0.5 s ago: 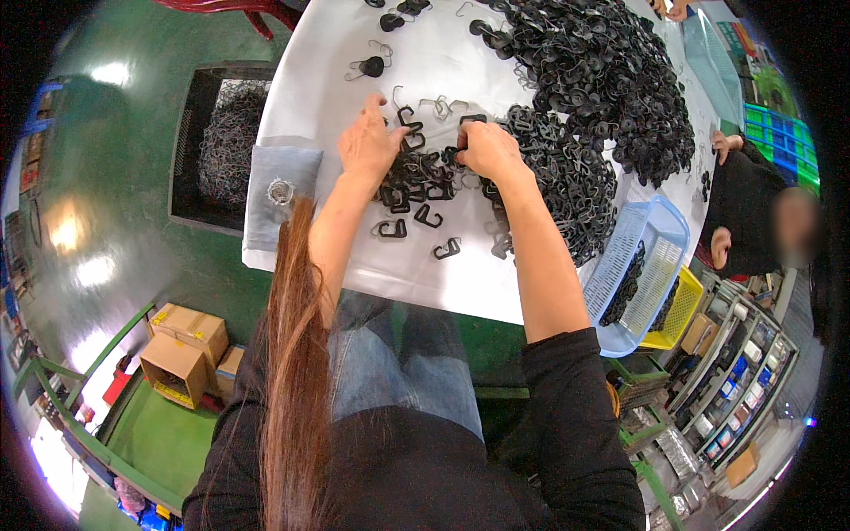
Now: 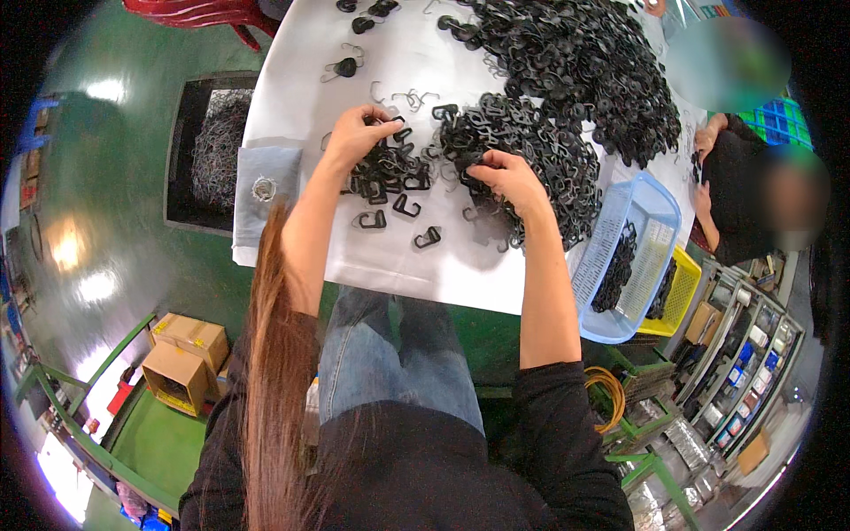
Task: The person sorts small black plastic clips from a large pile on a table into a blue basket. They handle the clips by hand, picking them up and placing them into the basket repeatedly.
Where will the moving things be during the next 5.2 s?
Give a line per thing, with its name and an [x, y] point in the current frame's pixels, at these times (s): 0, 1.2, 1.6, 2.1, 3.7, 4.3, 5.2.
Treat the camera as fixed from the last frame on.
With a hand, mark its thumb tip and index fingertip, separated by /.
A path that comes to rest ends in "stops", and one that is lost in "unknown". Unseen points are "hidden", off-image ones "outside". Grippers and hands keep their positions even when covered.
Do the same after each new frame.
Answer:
left hand: [398, 127]/[384, 122] [398, 170]/[380, 146] [381, 157]/[372, 137] [363, 127]/[358, 123] [396, 161]/[386, 158] [387, 162]/[376, 150] [370, 147]/[379, 141]
right hand: [469, 168]/[476, 170] [486, 193]/[480, 179] [421, 143]/[414, 127] [399, 151]/[417, 139] [487, 195]/[491, 199] [444, 185]/[452, 183] [461, 175]/[467, 182]

